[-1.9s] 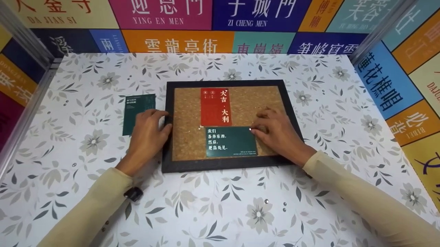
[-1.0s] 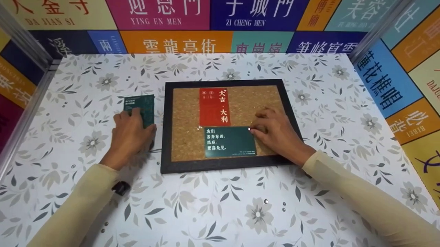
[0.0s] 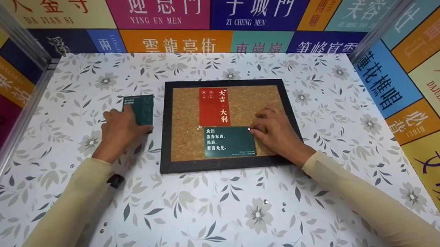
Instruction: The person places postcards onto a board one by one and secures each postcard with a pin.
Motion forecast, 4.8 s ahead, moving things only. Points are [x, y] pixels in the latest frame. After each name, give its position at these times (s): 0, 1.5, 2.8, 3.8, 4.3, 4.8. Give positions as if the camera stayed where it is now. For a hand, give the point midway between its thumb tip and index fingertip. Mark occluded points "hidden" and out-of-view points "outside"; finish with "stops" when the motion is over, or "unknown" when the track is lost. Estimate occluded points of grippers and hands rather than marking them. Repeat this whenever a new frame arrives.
dark green vertical postcard: [137, 115] [133, 114] [148, 106] [177, 104] [188, 105] [200, 103]
left hand: [145, 116] [125, 120] [139, 112] [167, 110] [179, 110] [191, 108]

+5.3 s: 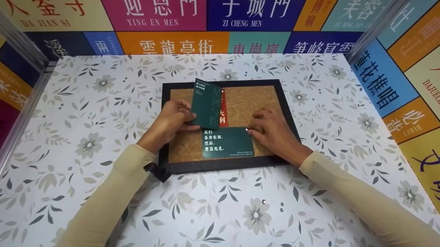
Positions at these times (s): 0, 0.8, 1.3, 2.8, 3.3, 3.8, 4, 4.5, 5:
dark green vertical postcard: [207, 104] [219, 104] [226, 103] [244, 102] [244, 103] [245, 106] stops
left hand: [199, 110] [212, 109] [218, 108] [240, 105] [241, 103] [242, 112] [242, 114] stops

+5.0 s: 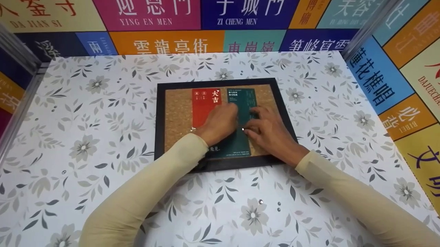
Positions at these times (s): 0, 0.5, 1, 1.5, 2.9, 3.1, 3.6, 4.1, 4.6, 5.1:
right hand: [248, 127] [248, 127] [248, 127] [249, 128] [260, 181] [263, 190] [264, 202] [266, 205] [265, 200] [263, 198]

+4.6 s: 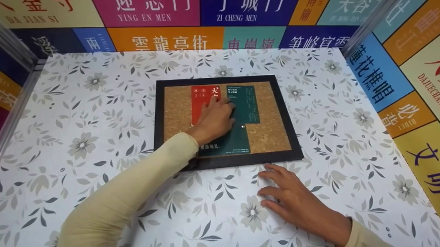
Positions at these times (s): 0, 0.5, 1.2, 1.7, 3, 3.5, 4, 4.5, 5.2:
small silver thumbtack: [261, 199] [258, 197] [264, 161] [262, 153] [264, 135] [264, 127] [262, 117] [259, 108] [256, 96]
right hand: [265, 197] [263, 196] [269, 159] [267, 151] [268, 133] [268, 125] [267, 116] [264, 105] [261, 94]

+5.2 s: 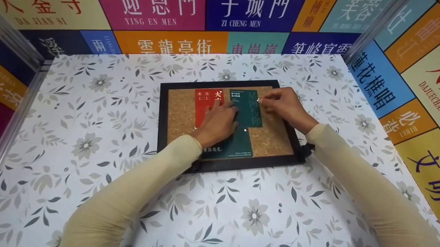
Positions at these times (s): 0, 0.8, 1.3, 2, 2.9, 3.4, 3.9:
small silver thumbtack: [258, 100] [255, 93] [254, 91] [253, 92] [253, 92] [253, 92] hidden
right hand: [264, 98] [260, 91] stops

